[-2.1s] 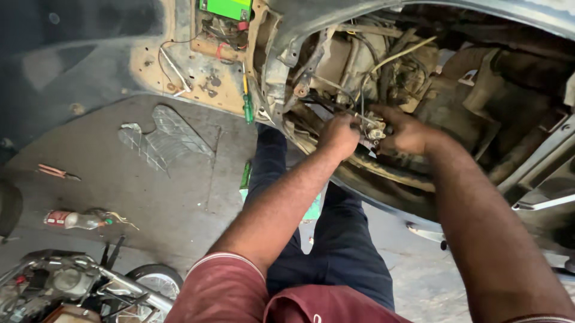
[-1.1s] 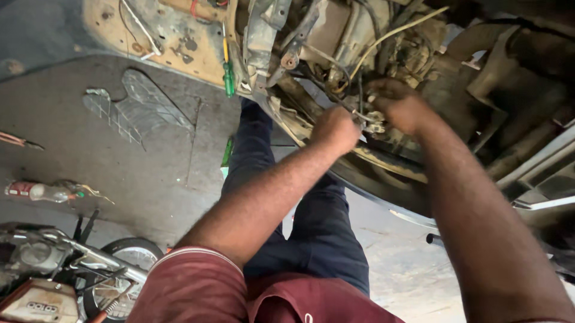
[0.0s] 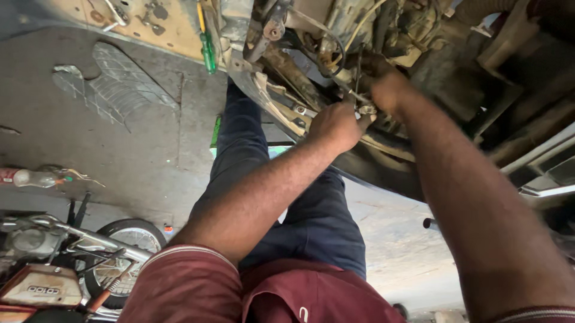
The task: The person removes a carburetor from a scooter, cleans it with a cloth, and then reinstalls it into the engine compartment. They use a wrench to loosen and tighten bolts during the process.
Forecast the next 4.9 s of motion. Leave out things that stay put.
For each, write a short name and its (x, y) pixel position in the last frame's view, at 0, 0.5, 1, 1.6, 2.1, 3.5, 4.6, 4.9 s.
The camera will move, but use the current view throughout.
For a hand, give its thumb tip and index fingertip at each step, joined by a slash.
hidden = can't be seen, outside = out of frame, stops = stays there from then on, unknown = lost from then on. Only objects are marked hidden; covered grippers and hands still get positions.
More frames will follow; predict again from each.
metal carburetor: (364, 109) (361, 108) (363, 108) (366, 108) (364, 112) (358, 108) (351, 101) (348, 101)
left hand: (371, 119)/(354, 109) (367, 119)/(352, 112) (367, 120)/(350, 113) (370, 122)/(353, 112) (367, 123)/(355, 111) (351, 109)/(345, 106) (332, 83)/(339, 81) (330, 84)/(338, 80)
right hand: (357, 79)/(356, 64) (361, 81)/(362, 62) (362, 79)/(364, 61) (361, 80)/(355, 63) (366, 87)/(375, 72) (361, 94)/(372, 89) (359, 91)/(378, 84) (360, 94)/(380, 90)

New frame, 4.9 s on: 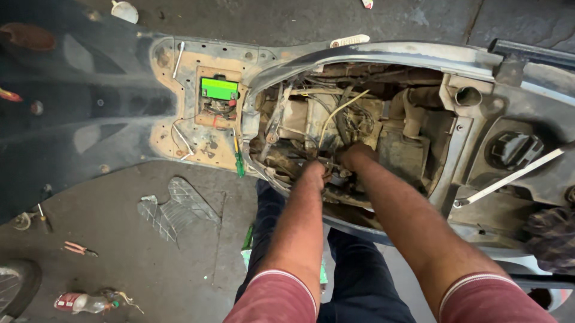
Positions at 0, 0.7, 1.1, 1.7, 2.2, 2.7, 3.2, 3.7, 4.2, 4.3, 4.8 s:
right hand: (337, 158)/(353, 155) (337, 155)/(351, 155) (342, 157)/(355, 155) (338, 157)/(352, 154) (339, 155)/(351, 152) (342, 153)/(350, 152) (339, 156)/(344, 152) (340, 156)/(348, 153) (339, 155)/(345, 156) (338, 155)/(341, 153) (338, 158)/(339, 150)

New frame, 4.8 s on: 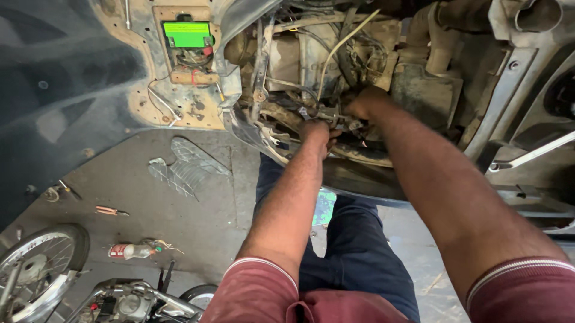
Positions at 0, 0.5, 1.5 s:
right hand: (345, 114)/(347, 102) (342, 113)/(353, 105) (343, 114)/(355, 111)

